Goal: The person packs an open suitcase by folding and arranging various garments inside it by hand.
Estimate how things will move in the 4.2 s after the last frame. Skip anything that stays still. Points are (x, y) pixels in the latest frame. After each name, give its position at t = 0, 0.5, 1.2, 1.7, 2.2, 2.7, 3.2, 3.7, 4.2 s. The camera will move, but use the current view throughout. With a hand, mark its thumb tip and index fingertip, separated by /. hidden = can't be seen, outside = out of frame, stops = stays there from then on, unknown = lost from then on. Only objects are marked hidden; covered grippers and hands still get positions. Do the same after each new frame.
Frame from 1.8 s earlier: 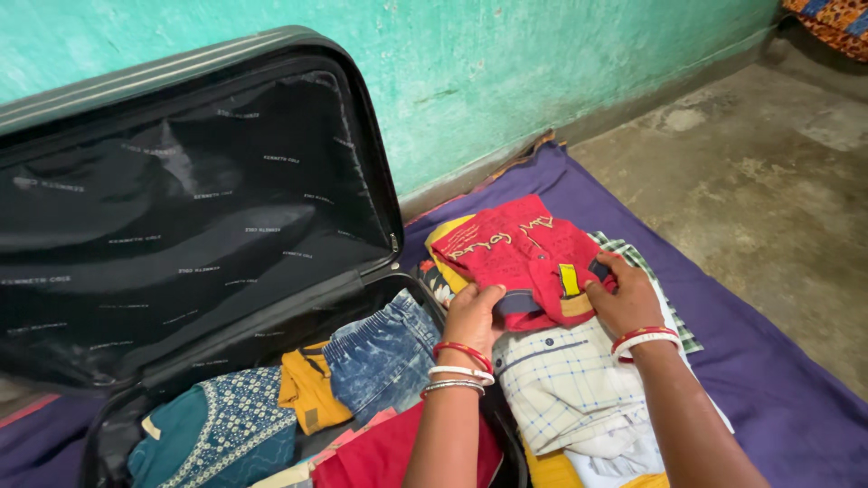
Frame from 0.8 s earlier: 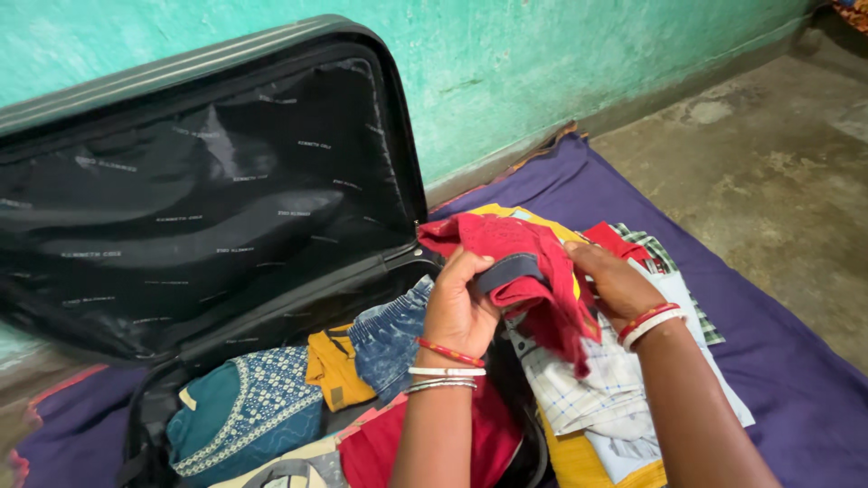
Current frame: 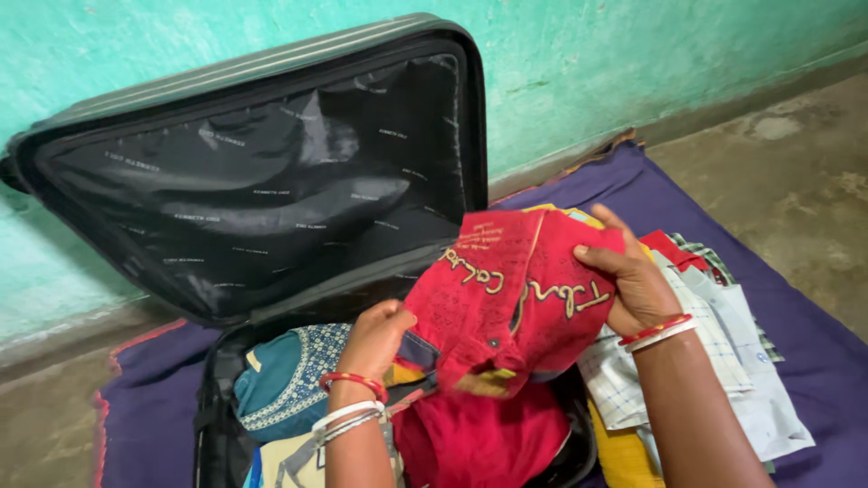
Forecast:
red shirt with gold lettering: (509, 298) (405, 283) (388, 321) (466, 297) (374, 359) (364, 362) (377, 364) (364, 362) (376, 386)
left hand: (412, 316)/(416, 322) (334, 268)/(408, 281) (295, 327)/(324, 291) (358, 326)/(374, 322) (309, 337)/(375, 305) (307, 341)/(378, 311) (352, 360)/(373, 342) (238, 404)/(255, 374) (269, 432)/(274, 412)
right hand: (580, 251)/(588, 208) (419, 353)/(397, 305) (463, 291)/(448, 289) (494, 274)/(474, 258) (426, 323)/(414, 300) (392, 378)/(402, 307) (423, 340)/(407, 305) (497, 302)/(485, 299) (511, 344)/(506, 333)

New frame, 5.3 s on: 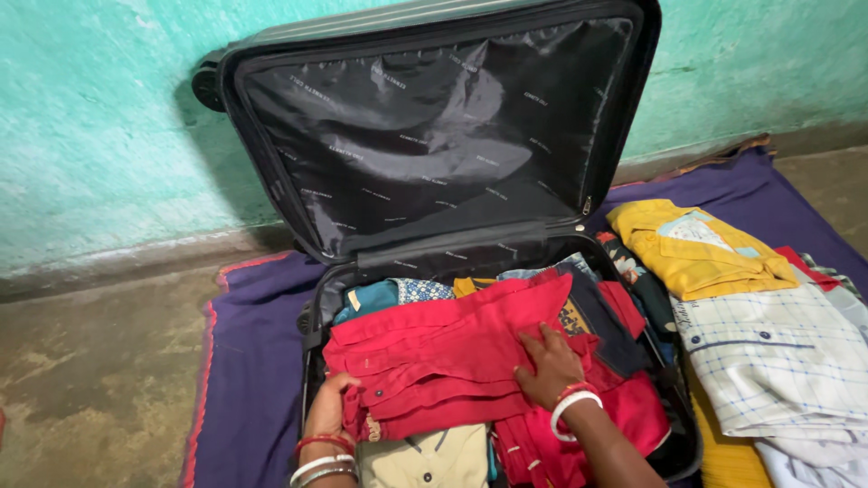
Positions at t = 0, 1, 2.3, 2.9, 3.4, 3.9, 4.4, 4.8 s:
red shirt with gold lettering: (468, 355) (493, 341) (511, 339) (514, 334) (534, 318) (545, 325) (557, 330) (556, 328)
left hand: (361, 373)/(366, 362) (382, 331)/(397, 320) (430, 350)/(424, 348) (437, 339)/(416, 337) (466, 311)/(475, 315) (503, 315)/(507, 324) (515, 320)/(520, 325) (522, 320)/(507, 322)
right hand: (517, 372)/(521, 330) (392, 383)/(396, 346) (468, 377)/(459, 358) (437, 374)/(444, 337) (517, 338)/(524, 305) (579, 331)/(568, 307) (609, 328)/(607, 311) (597, 337)/(613, 300)

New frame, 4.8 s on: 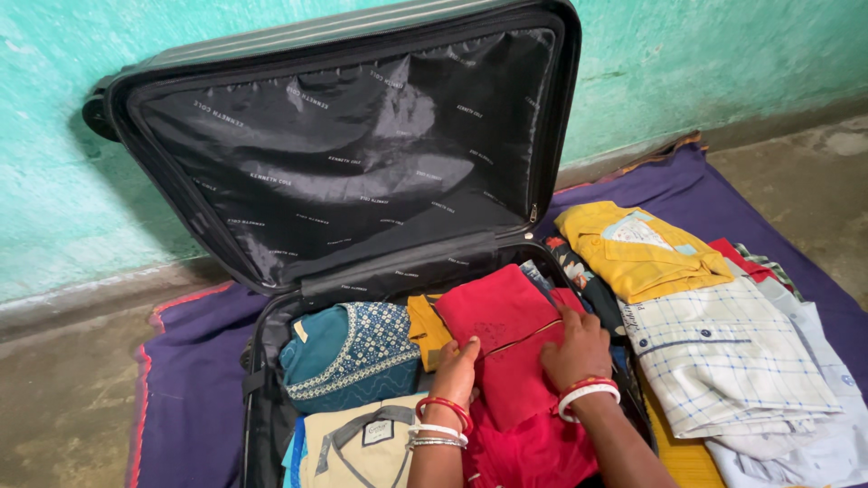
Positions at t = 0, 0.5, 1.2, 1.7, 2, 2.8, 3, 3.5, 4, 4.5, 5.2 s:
red shirt with gold lettering: (510, 342) (509, 342) (515, 317) (513, 298) (512, 305) (503, 354) (500, 357) (502, 366) (493, 370) (499, 365) (501, 369)
left hand: (475, 337)/(463, 338) (473, 338)/(464, 339) (457, 317)/(479, 319) (424, 320)/(474, 330) (437, 329)/(468, 325) (435, 353)/(408, 349) (443, 359)/(421, 349) (454, 352)/(432, 321) (445, 359)/(424, 335) (440, 355)/(425, 327) (459, 371)/(415, 342)
right hand: (550, 347)/(563, 307) (518, 350)/(528, 322) (526, 316)/(527, 282) (548, 304)/(534, 269) (558, 312)/(554, 297) (558, 335)/(555, 334) (559, 327)/(571, 314) (536, 319)/(537, 291) (513, 323)/(517, 302) (546, 329)/(542, 300) (540, 355)/(559, 319)

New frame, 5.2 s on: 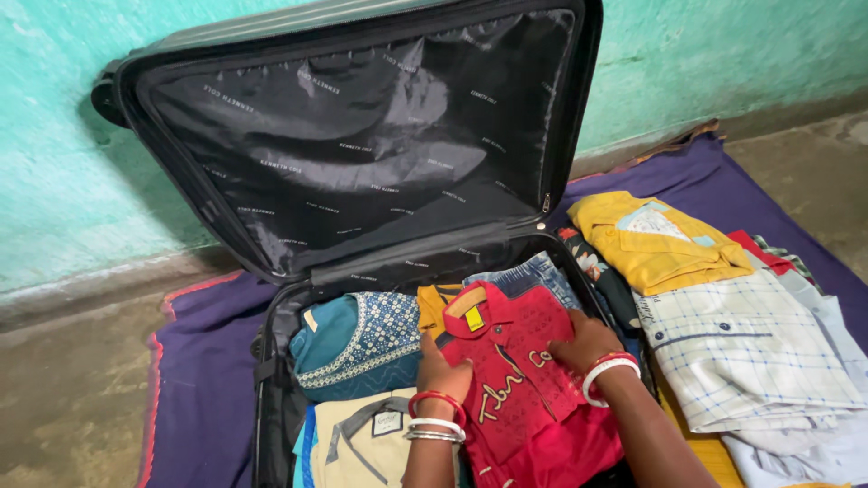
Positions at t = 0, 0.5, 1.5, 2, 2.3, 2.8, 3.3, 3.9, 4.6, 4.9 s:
left hand: (467, 365)/(423, 336) (455, 352)/(415, 334) (442, 343)/(434, 311) (455, 333)/(421, 326) (460, 339)/(442, 316) (457, 342)/(444, 333) (463, 344)/(441, 340) (457, 344)/(430, 346) (463, 345)/(460, 330) (459, 358)/(443, 345)
right hand: (550, 349)/(569, 312) (557, 355)/(575, 321) (551, 345)/(547, 323) (545, 335)/(561, 315) (565, 321)/(564, 292) (566, 313)/(566, 301) (563, 325)/(571, 302) (552, 334)/(576, 303) (555, 339)/(559, 316) (548, 358)/(553, 329)

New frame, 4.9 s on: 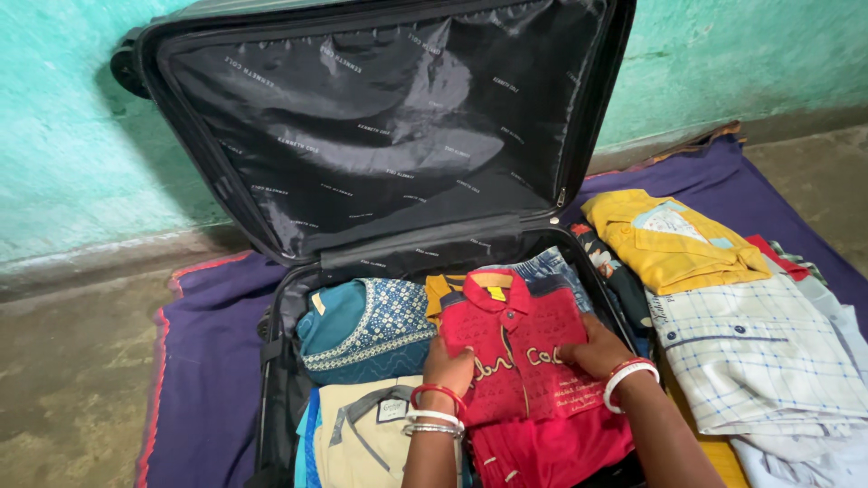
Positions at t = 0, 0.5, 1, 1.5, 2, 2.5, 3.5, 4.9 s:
red shirt with gold lettering: (518, 352) (481, 330) (396, 336) (364, 332) (368, 331) (367, 330) (359, 341) (363, 343)
left hand: (467, 346)/(451, 333) (424, 329)/(419, 314) (326, 345)/(315, 324) (296, 343)/(254, 322) (318, 372)/(278, 334) (345, 333)/(297, 308) (359, 321)/(322, 294) (353, 362)/(324, 336)
right hand: (557, 351)/(563, 323) (527, 327)/(525, 294) (429, 334)/(434, 288) (383, 341)/(396, 302) (394, 346)/(409, 304) (342, 339)/(347, 302) (366, 326)/(366, 296) (372, 381)/(374, 343)

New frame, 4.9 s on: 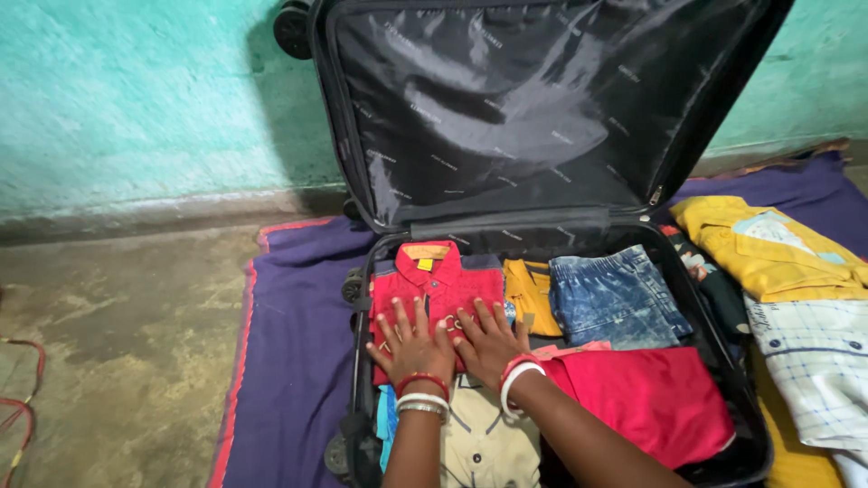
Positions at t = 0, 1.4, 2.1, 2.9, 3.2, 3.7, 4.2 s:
red shirt with gold lettering: (437, 312) (408, 300) stops
yellow shirt with light blue trim: (768, 248) (768, 248) (752, 257) (763, 256) (744, 237) (621, 244) (551, 299)
left hand: (442, 323)/(414, 295) (667, 263)/(624, 212) (750, 262)/(703, 244) (754, 242)/(756, 225) (723, 211)/(717, 190) (537, 203)/(563, 198) (458, 241)/(501, 231)
right hand: (459, 343)/(461, 309) (786, 270)/(813, 243) outside outside outside (788, 236)/(774, 227) (660, 255)/(654, 256)

